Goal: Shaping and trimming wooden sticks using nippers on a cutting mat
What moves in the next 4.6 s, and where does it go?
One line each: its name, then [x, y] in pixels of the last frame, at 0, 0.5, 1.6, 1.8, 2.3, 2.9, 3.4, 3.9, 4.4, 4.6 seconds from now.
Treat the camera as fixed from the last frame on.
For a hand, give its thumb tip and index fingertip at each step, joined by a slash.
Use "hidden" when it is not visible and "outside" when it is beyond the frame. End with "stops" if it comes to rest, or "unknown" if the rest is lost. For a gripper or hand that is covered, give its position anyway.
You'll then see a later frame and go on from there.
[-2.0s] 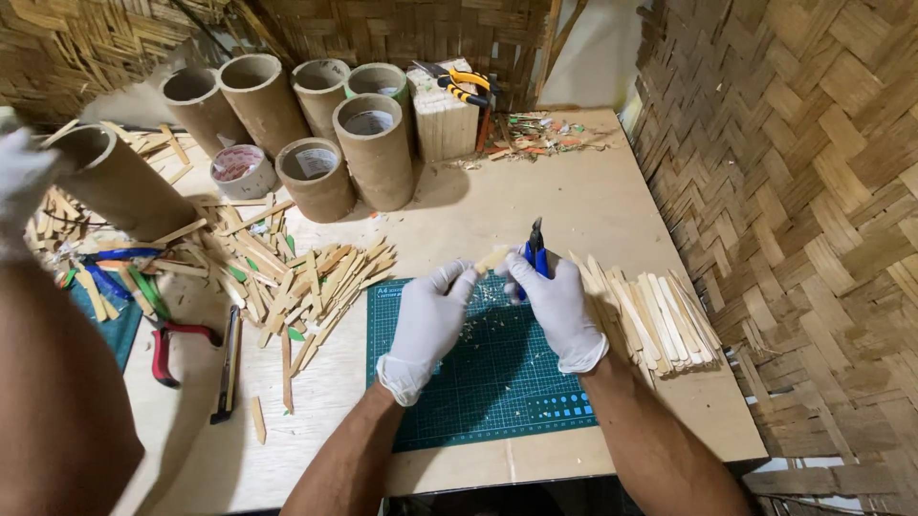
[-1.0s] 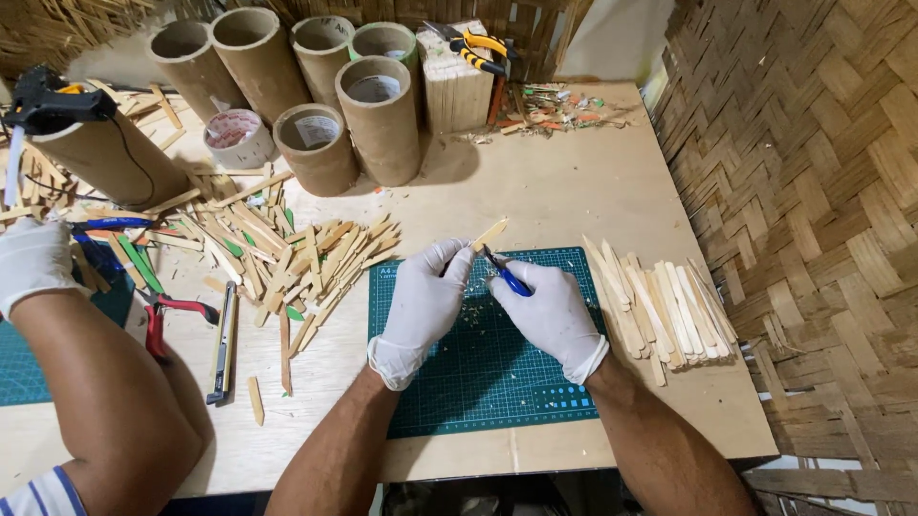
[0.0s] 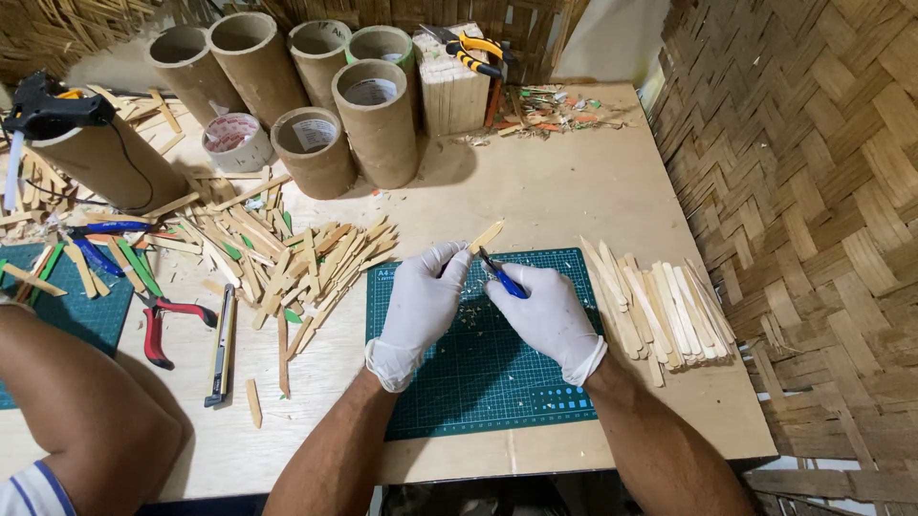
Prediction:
pointed wooden stick: [485, 238] [485, 237] [483, 241] [484, 242] [482, 242] [485, 242] [487, 241] [478, 238] [485, 257] [484, 262]
left hand: [470, 251]/[474, 240] [470, 254]/[476, 242] [469, 256]/[480, 258] [469, 258]/[480, 260] [471, 258]/[478, 255] [472, 257]/[479, 254] [473, 257]/[480, 266] [468, 254]/[474, 259] [467, 267]/[476, 255] [467, 275]/[476, 265]
right hand: [490, 279]/[489, 283] [488, 280]/[488, 299] [489, 275]/[499, 305] [489, 276]/[503, 308] [491, 273]/[505, 305] [492, 275]/[500, 302] [496, 278]/[506, 306] [490, 278]/[499, 292] [499, 299]/[495, 273] [500, 302]/[496, 273]

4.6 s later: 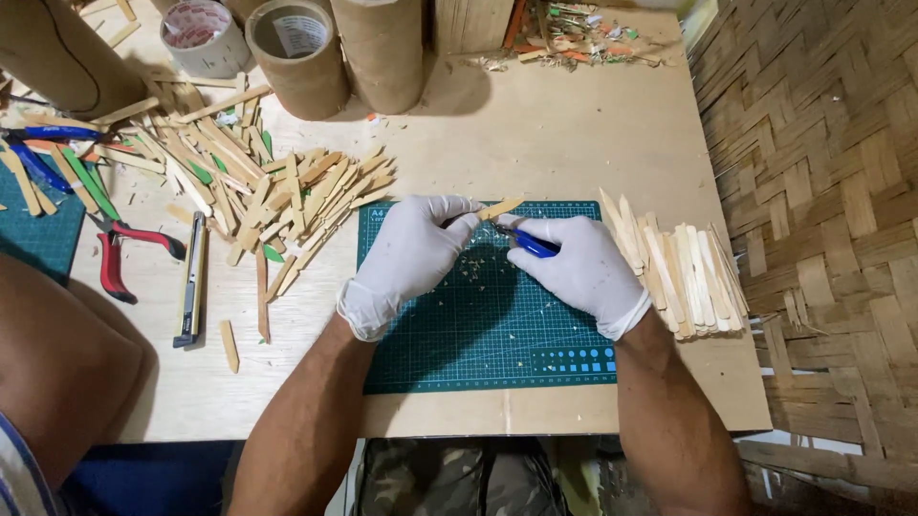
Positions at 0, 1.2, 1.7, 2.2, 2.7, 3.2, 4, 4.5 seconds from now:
blue-handled nippers: [528, 241] [528, 246] [532, 244] [570, 190] [603, 181] [616, 176] [562, 205] [546, 198]
pointed wooden stick: [496, 209] [494, 221] [498, 219] [505, 199] [519, 199] [534, 199] [499, 229] [468, 178]
left hand: [476, 222]/[486, 211] [469, 234]/[479, 223] [474, 232]/[480, 225] [484, 218]/[490, 216] [507, 229]/[508, 178] [499, 214]/[512, 199] [502, 229]/[505, 223] [477, 177]/[476, 187]
right hand: [510, 255]/[507, 223] [507, 255]/[514, 253] [507, 259]/[516, 259] [533, 194]/[531, 198] [555, 181]/[563, 188] [567, 176]/[574, 183] [515, 212]/[520, 198] [508, 208]/[509, 208]

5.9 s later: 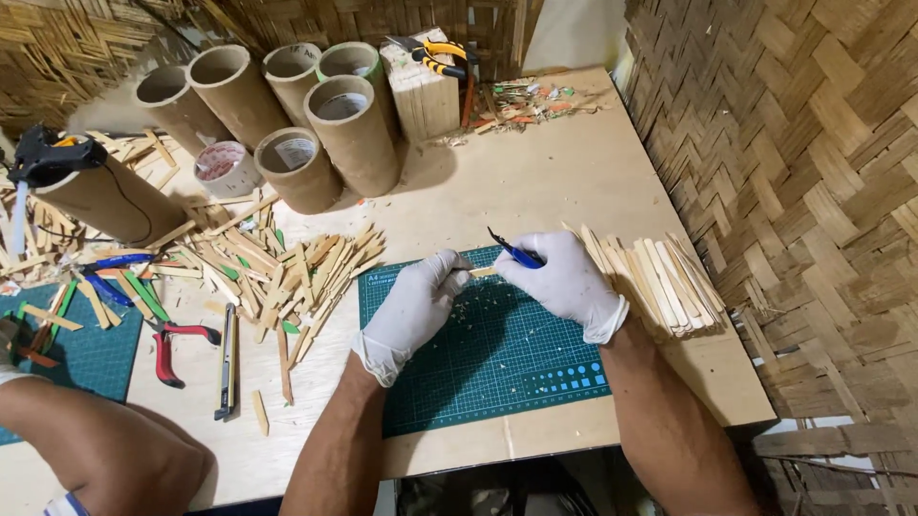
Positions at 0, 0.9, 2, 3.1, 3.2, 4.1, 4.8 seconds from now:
blue-handled nippers: [518, 254] [488, 273] [486, 277] [514, 231] [519, 229] [530, 228] [489, 274]
pointed wooden stick: [480, 271] [458, 231] [464, 234] [465, 235] [478, 249] [462, 246] [447, 245]
left hand: [468, 278]/[471, 273] [444, 249]/[455, 262] [453, 252]/[458, 264] [447, 254]/[454, 263] [461, 262]/[464, 271] [460, 246]/[461, 252] [444, 239]/[442, 250]
right hand: [503, 266]/[502, 267] [471, 275]/[472, 264] [472, 274]/[476, 290] [483, 242]/[490, 250] [487, 242]/[494, 247] [491, 232]/[495, 236] [474, 280]/[473, 265]

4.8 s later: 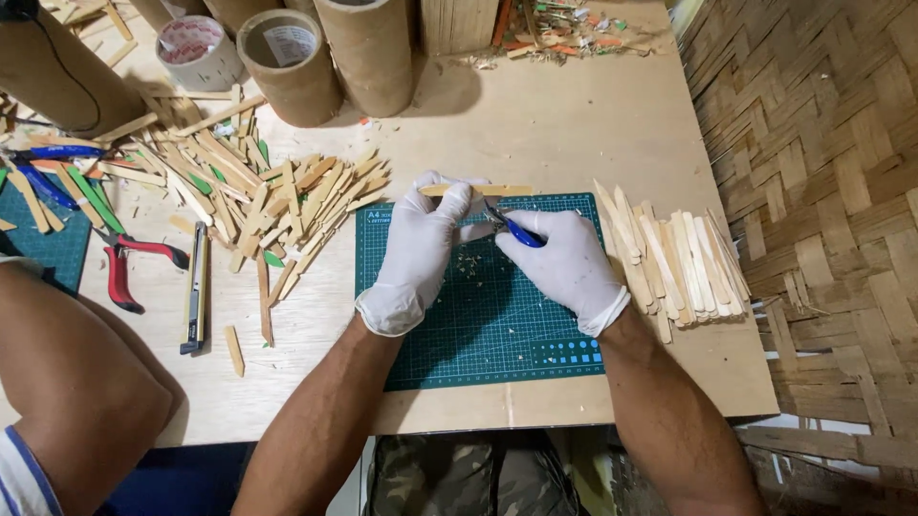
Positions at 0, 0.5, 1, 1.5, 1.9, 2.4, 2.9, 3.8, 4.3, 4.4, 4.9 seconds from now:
blue-handled nippers: [516, 229] [518, 229] [518, 229] [522, 231] [559, 192] [599, 171] [560, 186] [529, 204] [568, 186] [578, 180] [599, 182]
pointed wooden stick: [478, 189] [483, 194] [485, 196] [488, 197] [473, 181] [514, 156] [477, 175] [457, 166] [534, 189] [538, 187] [546, 187]
left hand: [476, 182]/[471, 194] [482, 187]/[477, 196] [484, 188]/[478, 198] [483, 188]/[478, 199] [459, 173]/[453, 184] [505, 201]/[496, 193] [494, 197]/[485, 168] [487, 184]/[491, 186] [514, 220]/[522, 222] [516, 217]/[524, 205] [509, 210]/[512, 191]
right hand: [500, 234]/[499, 216] [504, 235]/[503, 222] [501, 228]/[504, 238] [500, 231]/[517, 259] [523, 203]/[523, 211] [558, 171]/[560, 177] [521, 187]/[522, 190] [495, 201]/[497, 208] [516, 183]/[532, 200] [534, 180]/[548, 196] [549, 170]/[560, 181]

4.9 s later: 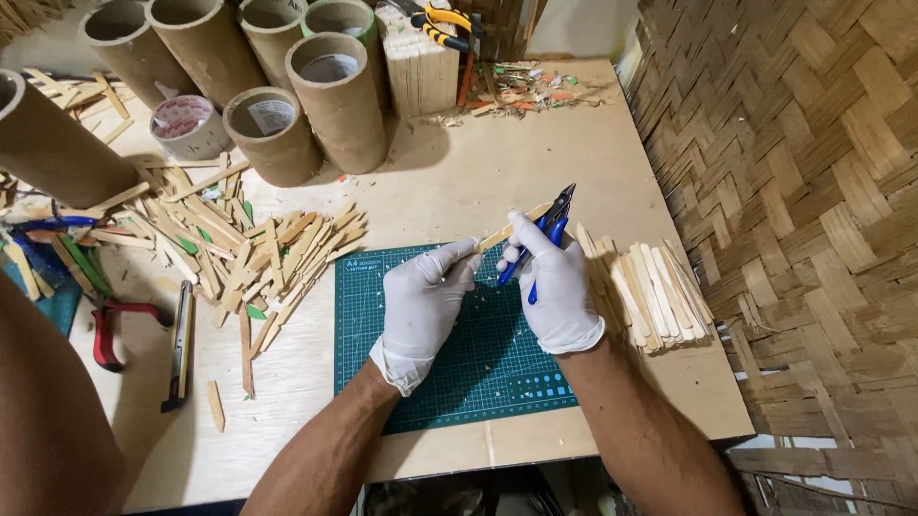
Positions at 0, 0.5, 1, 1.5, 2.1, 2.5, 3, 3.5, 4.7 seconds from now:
blue-handled nippers: [552, 224] [553, 226] [478, 258] [474, 263] [473, 263] [473, 263] [476, 266] [475, 268] [489, 271]
pointed wooden stick: [505, 231] [505, 231] [463, 196] [477, 203] [475, 203] [479, 205] [480, 207] [477, 210] [479, 235]
left hand: [473, 254]/[474, 236] [471, 252]/[478, 251] [435, 223]/[444, 232] [449, 235]/[454, 243] [447, 235]/[447, 248] [447, 237]/[447, 250] [444, 242]/[446, 251] [447, 244]/[450, 253] [455, 249]/[455, 261]
right hand: [506, 216]/[518, 225] [507, 216]/[517, 224] [454, 263]/[456, 259] [457, 268]/[459, 284] [460, 269]/[465, 292] [461, 271]/[464, 294] [463, 267]/[472, 295] [460, 260]/[478, 297] [470, 282]/[472, 252]

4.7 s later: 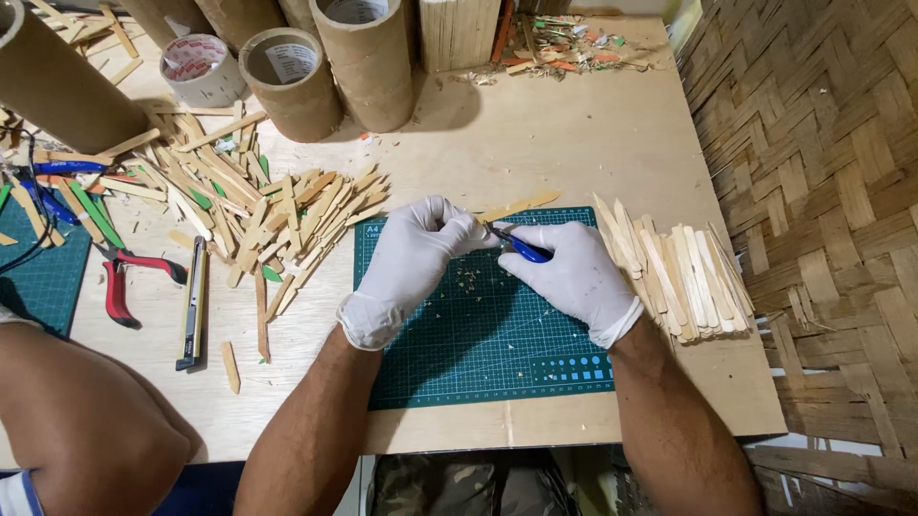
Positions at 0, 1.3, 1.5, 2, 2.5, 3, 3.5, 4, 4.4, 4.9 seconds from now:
blue-handled nippers: [522, 247] [523, 249] [521, 247] [582, 193] [580, 197] [550, 210] [546, 205] [549, 203] [555, 195] [566, 196]
pointed wooden stick: [516, 206] [521, 210] [513, 205] [513, 208] [500, 190] [483, 193] [479, 211] [512, 237] [499, 212] [509, 211]
left hand: [490, 220]/[488, 233] [498, 222]/[492, 239] [486, 218]/[477, 231] [480, 221]/[475, 231] [486, 209]/[484, 196] [479, 198]/[476, 179] [493, 215]/[479, 199] [523, 249]/[518, 227] [504, 236]/[500, 224] [504, 240]/[505, 232]
right hand: [501, 257]/[504, 225] [505, 252]/[511, 263] [500, 263]/[499, 242] [549, 188]/[544, 191] [541, 187]/[540, 185] [518, 199]/[517, 206] [504, 211]/[507, 216] [518, 211]/[518, 209] [520, 203]/[526, 205] [532, 207]/[534, 196]

